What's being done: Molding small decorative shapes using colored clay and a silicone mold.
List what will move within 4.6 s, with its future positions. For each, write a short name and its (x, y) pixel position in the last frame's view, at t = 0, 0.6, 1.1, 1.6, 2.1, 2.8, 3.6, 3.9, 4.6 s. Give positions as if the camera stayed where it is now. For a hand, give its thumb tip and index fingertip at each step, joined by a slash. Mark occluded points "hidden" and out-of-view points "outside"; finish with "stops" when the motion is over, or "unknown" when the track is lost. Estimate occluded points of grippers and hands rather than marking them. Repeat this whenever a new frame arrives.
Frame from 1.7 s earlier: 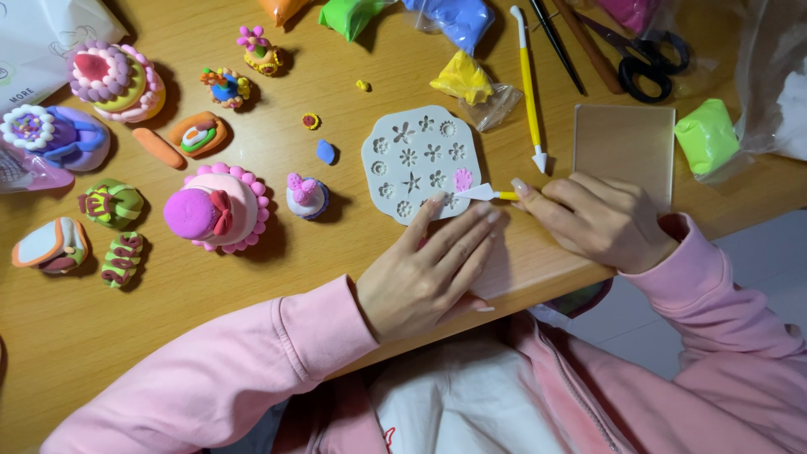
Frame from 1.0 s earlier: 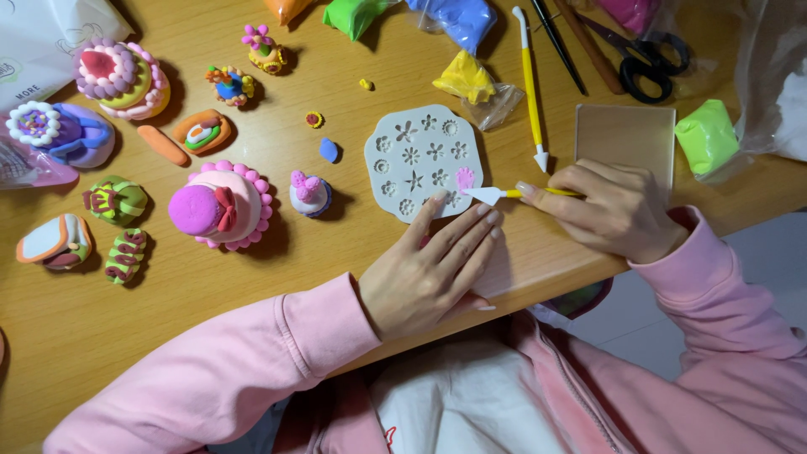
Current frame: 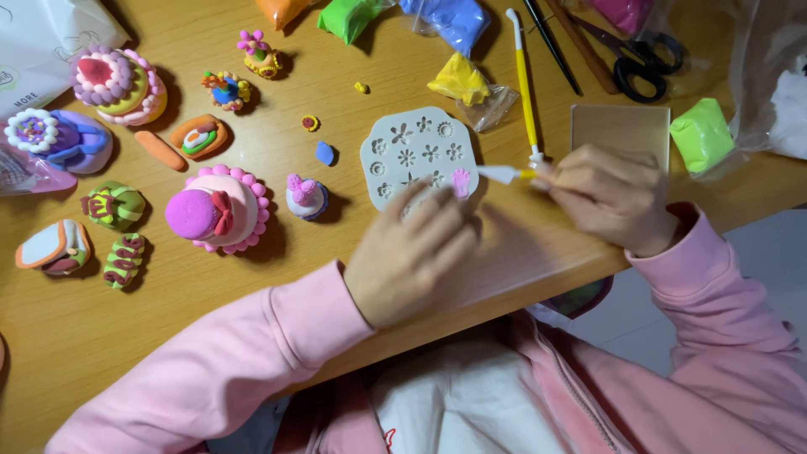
yellow sculpting tool with white flat blade: (559, 177) (584, 164) (593, 167) (595, 164) (613, 157) (613, 154) (608, 157) (607, 157) (546, 99)
left hand: (472, 240)/(472, 223) (469, 175)/(453, 174) (489, 191)/(448, 169) (460, 151)/(437, 150) (440, 261)/(433, 266) (469, 274)/(456, 217) (485, 265)/(451, 213) (485, 263)/(449, 219) (464, 241)/(444, 181)
right hand: (531, 181)/(540, 181) (562, 158)/(571, 154) (565, 167)/(577, 157) (571, 164)/(582, 155) (607, 144)/(601, 131) (610, 140)/(604, 128) (605, 146)/(600, 131) (604, 147)/(598, 132) (534, 99)/(547, 85)

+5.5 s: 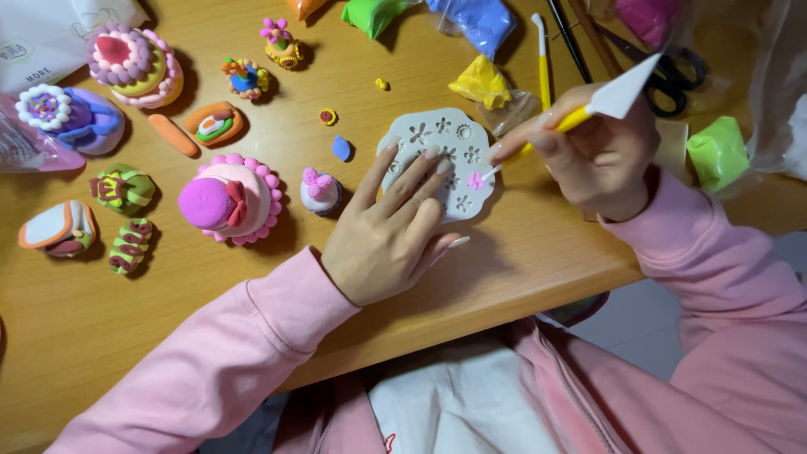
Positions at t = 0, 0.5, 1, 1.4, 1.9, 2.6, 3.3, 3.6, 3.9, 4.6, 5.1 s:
yellow sculpting tool with white flat blade: (559, 126) (549, 125) (542, 131) (545, 121) (543, 127) (543, 128) (542, 114) (538, 107) (586, 75) (599, 67) (608, 58)
left hand: (465, 237)/(428, 215) (468, 237)/(429, 213) (468, 238)/(431, 213) (467, 238)/(430, 213) (467, 238)/(431, 212) (465, 238)/(429, 213) (466, 239)/(429, 214) (466, 238)/(429, 213) (490, 267)/(455, 229) (502, 245)/(459, 208) (495, 250)/(455, 216)
right hand: (526, 137)/(516, 140) (530, 130)/(525, 130) (514, 142)/(510, 144) (518, 135)/(513, 136) (516, 141)/(509, 142) (513, 143)/(506, 148) (513, 129)/(507, 144) (511, 124)/(507, 131) (560, 83)/(543, 99) (617, 36)/(594, 61) (625, 28)/(599, 59)

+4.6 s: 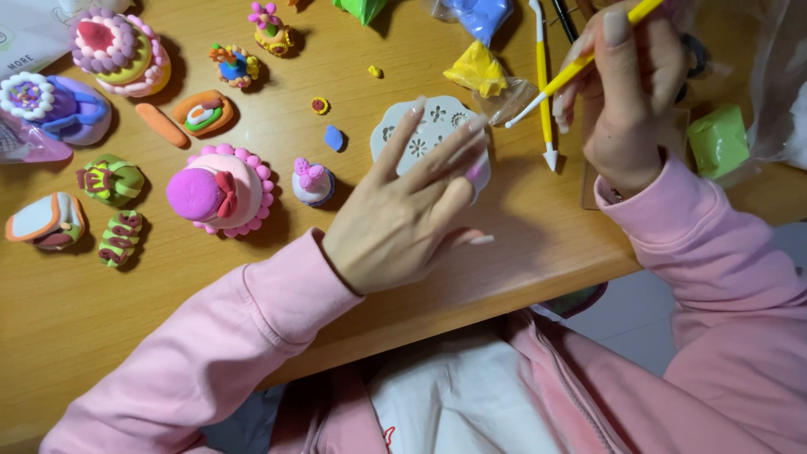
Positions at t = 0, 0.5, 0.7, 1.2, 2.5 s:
yellow sculpting tool with white flat blade: (595, 53) (603, 44) (606, 43) (610, 42) (546, 86)
left hand: (496, 237)/(453, 200) (489, 242)/(449, 207) (490, 250)/(452, 213) (489, 248)/(460, 205) (462, 210)/(422, 195)
right hand: (613, 20)/(590, 47) (621, 12)/(595, 45) (626, 9)/(600, 43) (630, 8)/(603, 41) (515, 110)/(505, 120)

